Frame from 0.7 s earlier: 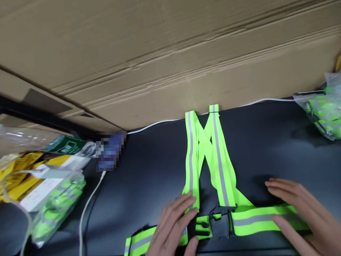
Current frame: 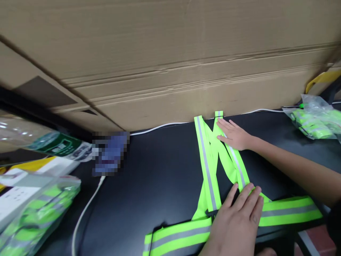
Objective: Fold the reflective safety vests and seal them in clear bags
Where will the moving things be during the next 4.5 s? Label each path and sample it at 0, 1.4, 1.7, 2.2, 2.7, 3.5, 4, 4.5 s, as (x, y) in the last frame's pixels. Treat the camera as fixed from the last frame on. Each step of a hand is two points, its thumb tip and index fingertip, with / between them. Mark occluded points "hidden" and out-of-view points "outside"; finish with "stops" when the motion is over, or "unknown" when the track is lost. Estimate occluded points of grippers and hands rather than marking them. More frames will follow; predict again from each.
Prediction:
neon green reflective strap vest: (224, 185) (223, 189) (221, 190) (222, 191) (226, 188) (228, 185) (228, 183) (225, 177)
left hand: (276, 248)/(265, 198) (258, 231)/(260, 209) (263, 240)/(260, 207) (270, 253)/(264, 204) (238, 235)/(237, 209) (226, 225)/(226, 209) (233, 226)/(231, 210) (236, 229)/(228, 195)
right hand: (217, 137)/(216, 123) (217, 109)/(226, 108) (210, 120)/(221, 116) (220, 139)/(219, 124) (284, 224)/(275, 206) (245, 215)/(241, 206) (243, 216)/(240, 208) (232, 219)/(229, 210)

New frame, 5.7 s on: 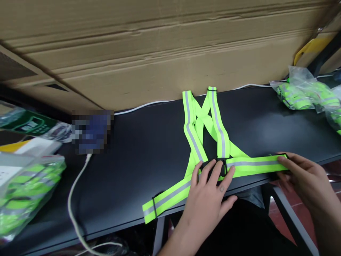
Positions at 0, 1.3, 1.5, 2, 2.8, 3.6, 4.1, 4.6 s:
neon green reflective strap vest: (209, 148) (207, 149) (209, 149) (216, 136) (217, 135) (210, 158) (214, 145) (208, 144)
left hand: (236, 193)/(234, 168) (186, 214)/(191, 194) (168, 217)/(170, 198) (247, 161)/(248, 146) (227, 165)/(231, 169) (204, 207)/(216, 201) (197, 163)/(203, 158) (198, 165)/(198, 160)
right hand: (277, 158)/(276, 157) (216, 189)/(214, 166) (212, 192)/(214, 168) (215, 194)/(218, 175) (246, 175)/(233, 166) (249, 196)/(234, 193) (224, 157)/(225, 160) (226, 164)/(224, 157)

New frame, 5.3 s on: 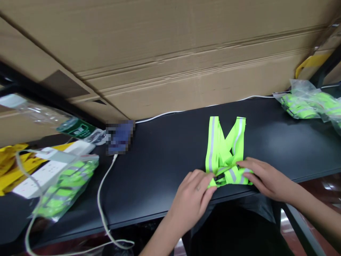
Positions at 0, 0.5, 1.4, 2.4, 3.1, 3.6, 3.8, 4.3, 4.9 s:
neon green reflective strap vest: (226, 160) (226, 152) (231, 165) (229, 171) (220, 158) (226, 157) (247, 147) (250, 147) (249, 166)
clear zip bag with red seal line: (305, 90) (305, 90) (305, 90) (305, 90) (305, 90) (305, 90) (305, 90) (270, 90) (210, 143)
left hand: (213, 184)/(216, 178) (214, 155)/(216, 156) (221, 168)/(222, 164) (224, 185)/(227, 174) (214, 151)/(213, 144) (210, 126)/(213, 130) (252, 115)/(254, 115) (280, 103)/(281, 104) (226, 170)/(232, 132)
right hand: (244, 173)/(235, 166) (238, 156)/(236, 154) (241, 164)/(243, 164) (243, 179)/(236, 164) (224, 153)/(216, 144) (232, 167)/(221, 152) (248, 157)/(241, 142) (251, 157)/(246, 141) (259, 198)/(243, 163)

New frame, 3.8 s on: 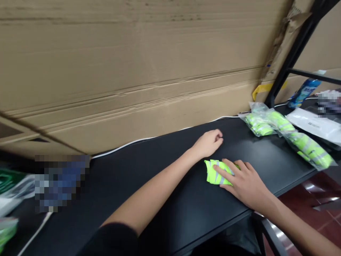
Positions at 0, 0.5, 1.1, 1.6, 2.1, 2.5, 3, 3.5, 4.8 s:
neon green reflective strap vest: (220, 173) (222, 172) (222, 197) (226, 217) (211, 188) (206, 175) (203, 196) (197, 199) (194, 202)
clear zip bag with red seal line: (260, 111) (233, 114) (173, 181) (170, 197) (165, 200) (164, 201) (157, 205) (158, 207) (161, 227)
left hand: (221, 139)/(223, 138) (243, 125)/(245, 126) (194, 210)/(200, 162) (197, 220)/(194, 168) (197, 220)/(190, 167) (197, 214)/(184, 164) (194, 217)/(182, 169) (200, 221)/(187, 172) (200, 225)/(189, 191)
right hand: (222, 184)/(213, 169) (225, 183)/(217, 167) (234, 237)/(214, 196) (242, 212)/(221, 208) (220, 194)/(207, 179) (212, 181)/(204, 165) (215, 195)/(197, 188) (206, 197)/(191, 192) (205, 200)/(188, 192)

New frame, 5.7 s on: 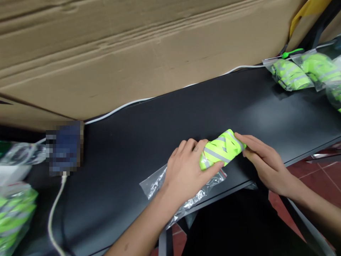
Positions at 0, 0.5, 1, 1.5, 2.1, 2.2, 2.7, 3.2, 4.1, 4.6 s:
neon green reflective strap vest: (221, 150) (226, 150) (219, 150) (214, 151) (231, 159) (228, 156) (219, 159) (214, 158) (213, 156) (195, 157)
clear zip bag with red seal line: (182, 191) (182, 190) (181, 188) (180, 189) (175, 176) (173, 175) (169, 170) (169, 165) (174, 155) (182, 157)
left hand: (221, 162)/(208, 144) (219, 159)/(207, 148) (216, 161)/(207, 150) (214, 161)/(205, 150) (215, 163)/(218, 165) (215, 161)/(219, 163) (207, 158)/(211, 152) (208, 161)/(205, 135) (199, 154)/(205, 141) (198, 159)/(208, 140)
right hand: (245, 151)/(232, 136) (249, 145)/(255, 139) (238, 153)/(238, 148) (237, 157)/(228, 153) (241, 152)/(233, 153) (229, 154)/(230, 144) (228, 159)/(214, 144) (228, 157)/(210, 150) (220, 160)/(207, 160) (229, 162)/(211, 154)

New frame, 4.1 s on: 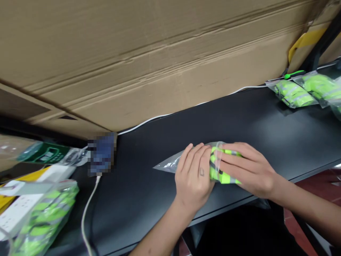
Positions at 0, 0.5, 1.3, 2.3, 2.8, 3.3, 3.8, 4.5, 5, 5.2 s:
neon green reflective strap vest: (221, 165) (206, 165) (190, 169) (204, 155) (210, 157) (210, 165) (203, 165) (200, 165) (202, 163) (203, 165)
clear zip bag with red seal line: (189, 162) (195, 165) (192, 171) (198, 161) (210, 153) (209, 160) (202, 161) stops
left hand: (209, 163)/(214, 151) (209, 168)/(217, 151) (222, 187)/(220, 166) (207, 158)/(210, 147) (206, 140)/(206, 131) (210, 140)/(209, 136) (202, 139)/(198, 141) (191, 137)/(191, 138) (193, 139)/(192, 140) (195, 140)/(193, 141)
right hand: (228, 169)/(216, 167) (236, 172)/(220, 163) (227, 175)/(211, 170) (219, 155)/(206, 150) (210, 139)/(214, 131) (210, 146)/(217, 151) (212, 133)/(211, 137) (218, 135)/(220, 137) (217, 133)/(221, 137) (215, 136)/(217, 142)

